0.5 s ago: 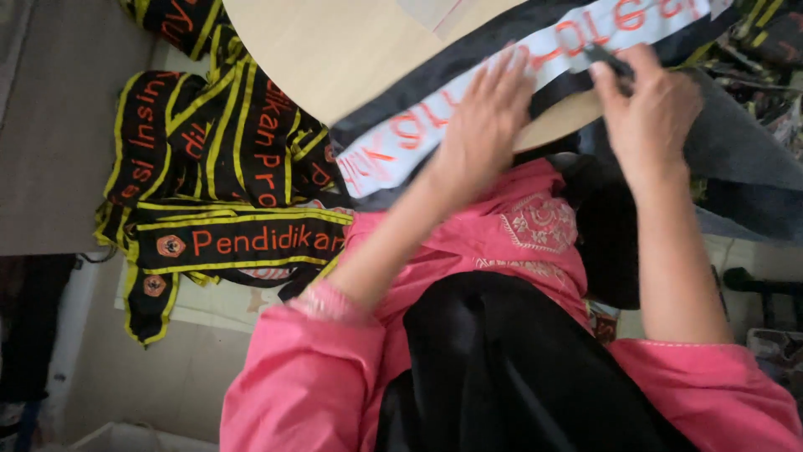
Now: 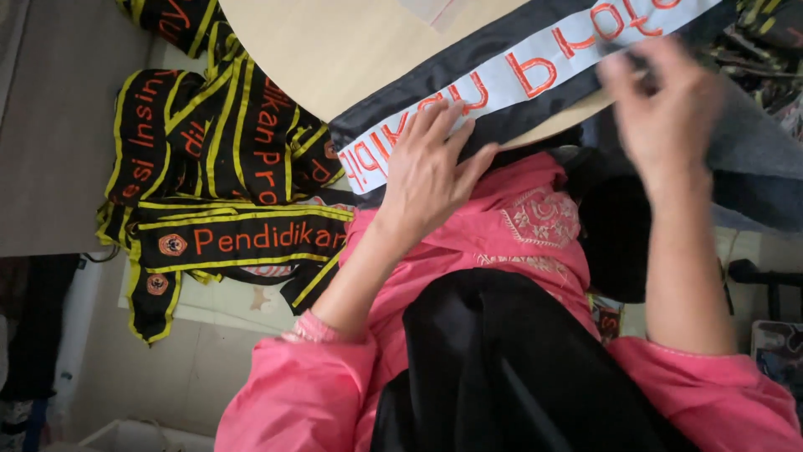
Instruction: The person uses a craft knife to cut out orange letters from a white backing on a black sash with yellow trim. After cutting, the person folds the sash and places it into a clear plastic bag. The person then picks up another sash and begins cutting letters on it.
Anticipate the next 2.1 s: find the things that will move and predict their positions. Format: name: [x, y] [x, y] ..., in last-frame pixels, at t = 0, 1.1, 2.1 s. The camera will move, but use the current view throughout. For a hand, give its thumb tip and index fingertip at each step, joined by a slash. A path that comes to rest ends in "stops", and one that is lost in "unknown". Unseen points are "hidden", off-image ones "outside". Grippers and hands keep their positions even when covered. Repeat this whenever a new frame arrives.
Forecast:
small dark craft knife: [641, 73] [553, 85] [518, 105]
left hand: [497, 148]/[473, 127] [485, 41]/[486, 52] [461, 85]/[455, 96]
right hand: [613, 59]/[622, 56] [539, 89]/[550, 88] [505, 114]/[515, 101]

